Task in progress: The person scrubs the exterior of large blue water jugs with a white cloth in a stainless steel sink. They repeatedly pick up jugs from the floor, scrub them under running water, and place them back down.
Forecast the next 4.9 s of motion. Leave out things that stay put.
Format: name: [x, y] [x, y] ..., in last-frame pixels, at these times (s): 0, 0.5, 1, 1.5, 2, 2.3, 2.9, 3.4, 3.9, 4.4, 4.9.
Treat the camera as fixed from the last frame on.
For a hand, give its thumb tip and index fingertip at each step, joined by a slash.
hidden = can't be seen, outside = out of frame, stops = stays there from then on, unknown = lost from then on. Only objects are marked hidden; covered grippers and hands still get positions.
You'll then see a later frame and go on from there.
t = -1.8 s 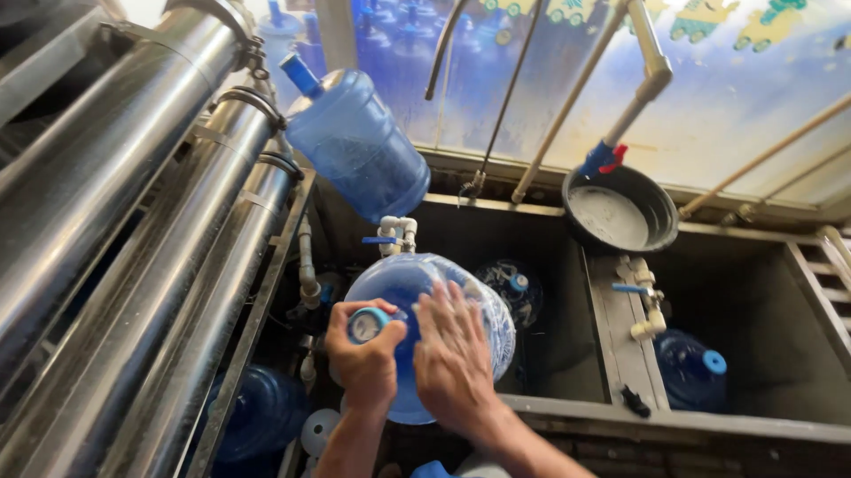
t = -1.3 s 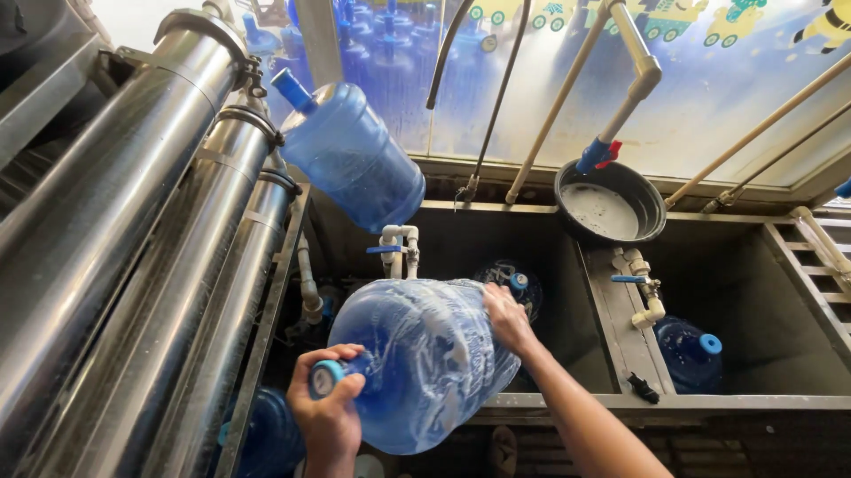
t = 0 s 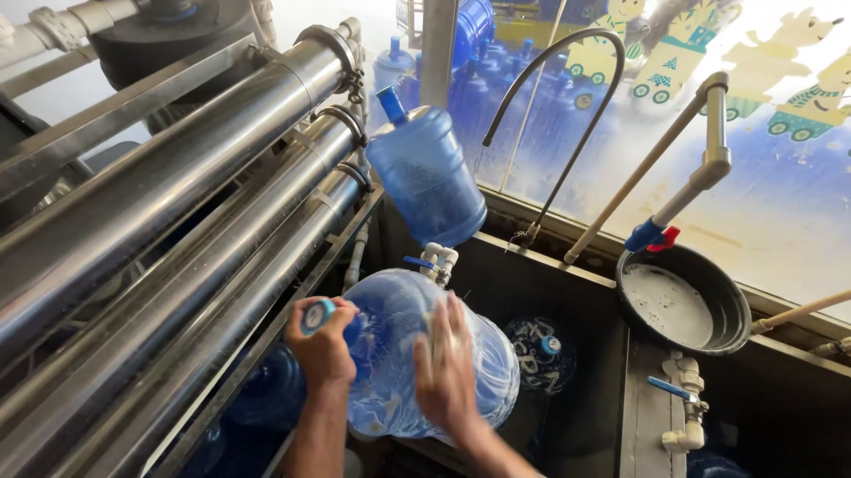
blue water jug with white-labeled cap: [423, 356] [443, 356] [429, 371] [430, 383] [431, 372] [424, 390] [406, 377] [378, 370] [374, 381] [412, 366] [388, 376]
white scrubbing cloth: [439, 325] [444, 308] [450, 292] [444, 292] [435, 297] [430, 300] [419, 306] [474, 399] [479, 383] [491, 334] [512, 368]
left hand: [353, 308]/[332, 305] [389, 316]/[373, 311] [410, 362]/[399, 340] [432, 386]/[425, 362] [427, 374]/[423, 351] [411, 422]/[412, 398] [316, 374]/[294, 360] [267, 339]/[264, 347] [248, 343]/[253, 350] [302, 386]/[300, 351] [271, 338]/[265, 333]
right hand: [422, 335]/[440, 297] [415, 402]/[439, 349] [445, 307]/[449, 281] [442, 300]/[438, 278] [443, 363]/[440, 318] [467, 306]/[451, 296] [422, 335]/[415, 306] [465, 408]/[490, 377] [473, 401]/[492, 370] [493, 344]/[488, 323] [475, 346]/[475, 340]

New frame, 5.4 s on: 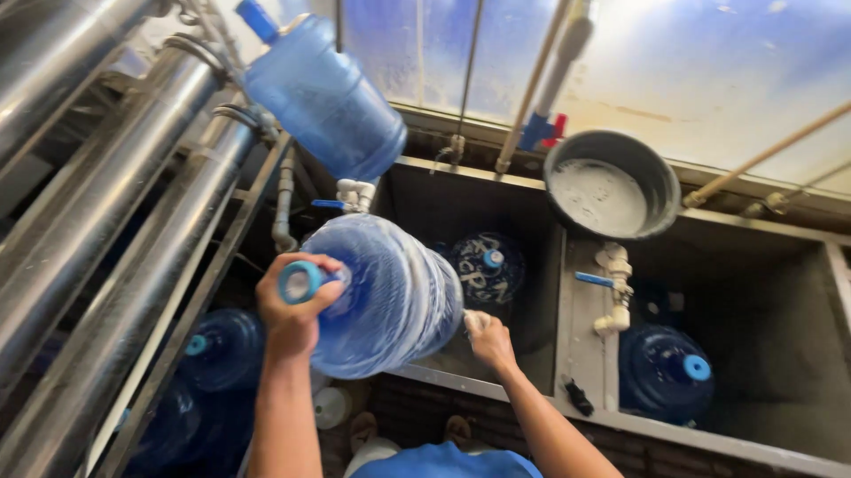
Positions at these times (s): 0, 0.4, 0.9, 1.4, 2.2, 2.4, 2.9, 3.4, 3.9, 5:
blue water jug with white-labeled cap: [379, 295] [416, 301] [414, 285] [415, 251] [420, 262] stops
white scrubbing cloth: [472, 321] [536, 374] [490, 362] [464, 339] [482, 427] outside outside outside outside outside
left hand: [349, 286]/[323, 265] [431, 303]/[423, 269] [417, 282]/[420, 266] [413, 258]/[419, 243] [421, 289]/[409, 260] [477, 394]/[489, 371] outside outside outside outside
right hand: [466, 315]/[466, 312] [531, 374]/[529, 366] [485, 357]/[481, 353] [459, 330]/[459, 331] [467, 433]/[488, 404] outside outside outside outside outside

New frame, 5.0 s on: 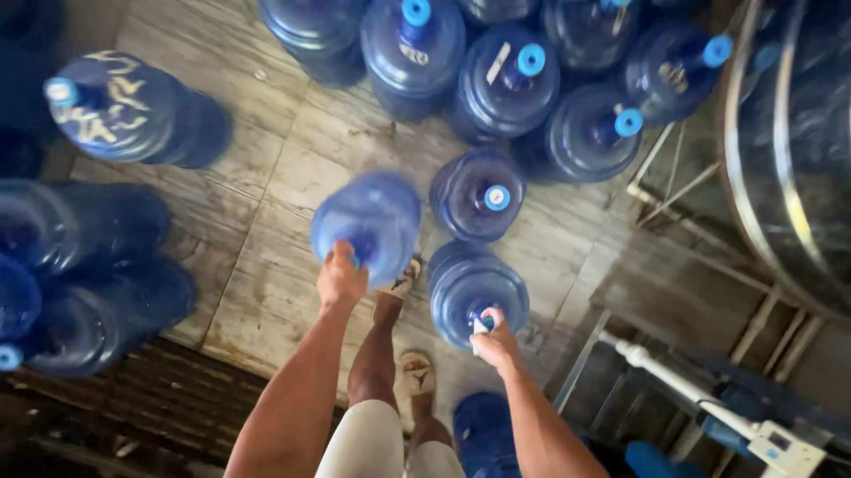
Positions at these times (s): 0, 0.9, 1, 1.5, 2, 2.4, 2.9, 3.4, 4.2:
white scrubbing cloth: [479, 335] outside outside outside outside outside outside outside outside
dented blue water jug: [366, 228] outside outside outside outside outside outside outside outside
blue water jug with plain blue cap: [476, 295] outside outside outside outside outside outside outside outside
left hand: [364, 267]/[350, 252] outside outside outside outside outside outside outside outside
right hand: [468, 339]/[481, 317] outside outside outside outside outside outside outside outside

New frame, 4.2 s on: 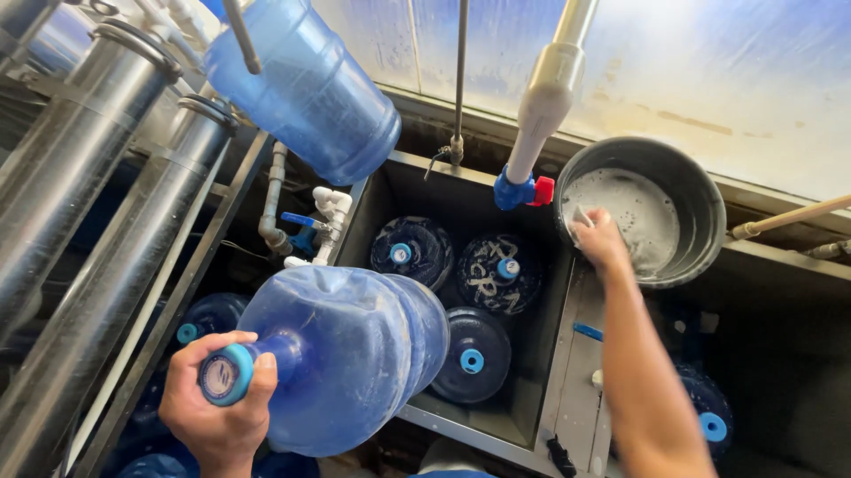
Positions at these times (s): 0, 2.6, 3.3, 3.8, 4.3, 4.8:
white scrubbing cloth: [582, 219] [393, 320] [400, 307] [216, 339] [349, 347] [356, 301]
dented blue water jug: [339, 353] hidden hidden [261, 379] [255, 369] [236, 395]
right hand: [571, 226]/[580, 222] [377, 317]/[411, 299] [378, 309]/[399, 291] [211, 362]/[209, 307] [340, 346]/[368, 312] [351, 306]/[353, 279]

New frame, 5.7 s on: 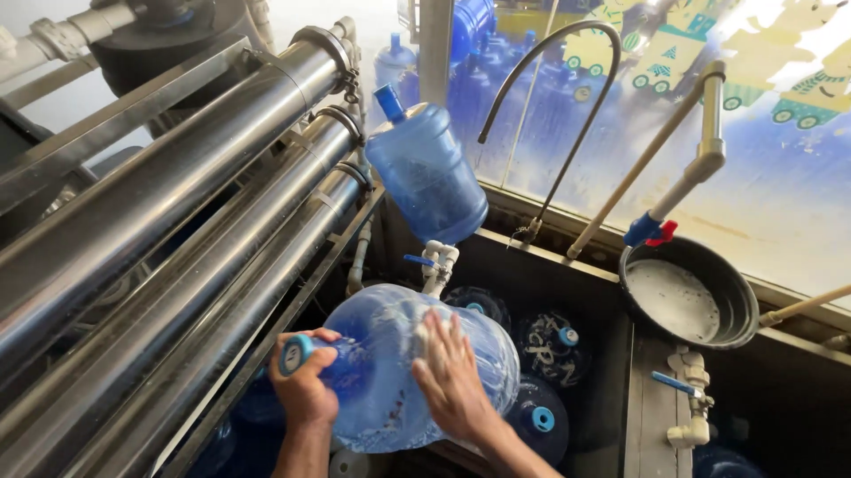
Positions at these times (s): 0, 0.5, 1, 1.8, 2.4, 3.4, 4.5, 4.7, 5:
white scrubbing cloth: [428, 332] [500, 362] [418, 320] [420, 305] hidden [467, 361] [424, 328] [419, 355] [439, 291]
dented blue water jug: [410, 366] [398, 365] [441, 363] [427, 374] [411, 366] [401, 368] [425, 362] stops
left hand: [336, 356]/[317, 341] [289, 343]/[270, 332] [408, 356]/[387, 337] [411, 363]/[387, 348] [321, 358]/[297, 352] [288, 368]/[274, 346] [365, 343]/[347, 329] [372, 340]/[355, 325] [387, 342]/[370, 324]
right hand: [416, 358]/[429, 312] [498, 358]/[506, 352] [414, 344]/[403, 305] [432, 332]/[412, 306] [410, 361]/[405, 323] [458, 371]/[468, 336] [404, 354]/[427, 305] [400, 395]/[420, 335] [422, 302]/[424, 275]

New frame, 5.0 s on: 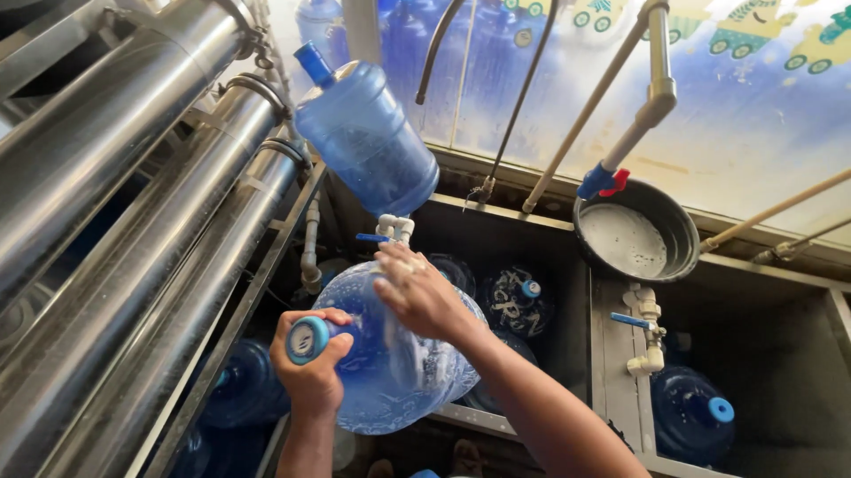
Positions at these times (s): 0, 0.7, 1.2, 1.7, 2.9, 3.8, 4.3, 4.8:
white scrubbing cloth: [396, 271] [417, 335] [405, 343] [410, 302] [441, 351] [374, 318] [456, 377] [458, 316]
dented blue water jug: [392, 345] [396, 339] [388, 342] [387, 343] [383, 353] [365, 362] [356, 359] [355, 361]
left hand: [347, 337]/[324, 322] [331, 332]/[309, 316] [327, 332]/[306, 315] [332, 330]/[305, 314] [269, 357]/[254, 347] [249, 385]/[234, 369] [208, 348]/[211, 362] [215, 398]/[201, 366]
right hand: [379, 287]/[378, 256] [400, 364]/[413, 318] [406, 351]/[399, 338] [390, 336]/[406, 264] [442, 351]/[449, 326] [388, 323]/[375, 299] [446, 389]/[463, 353] [458, 331]/[460, 306]

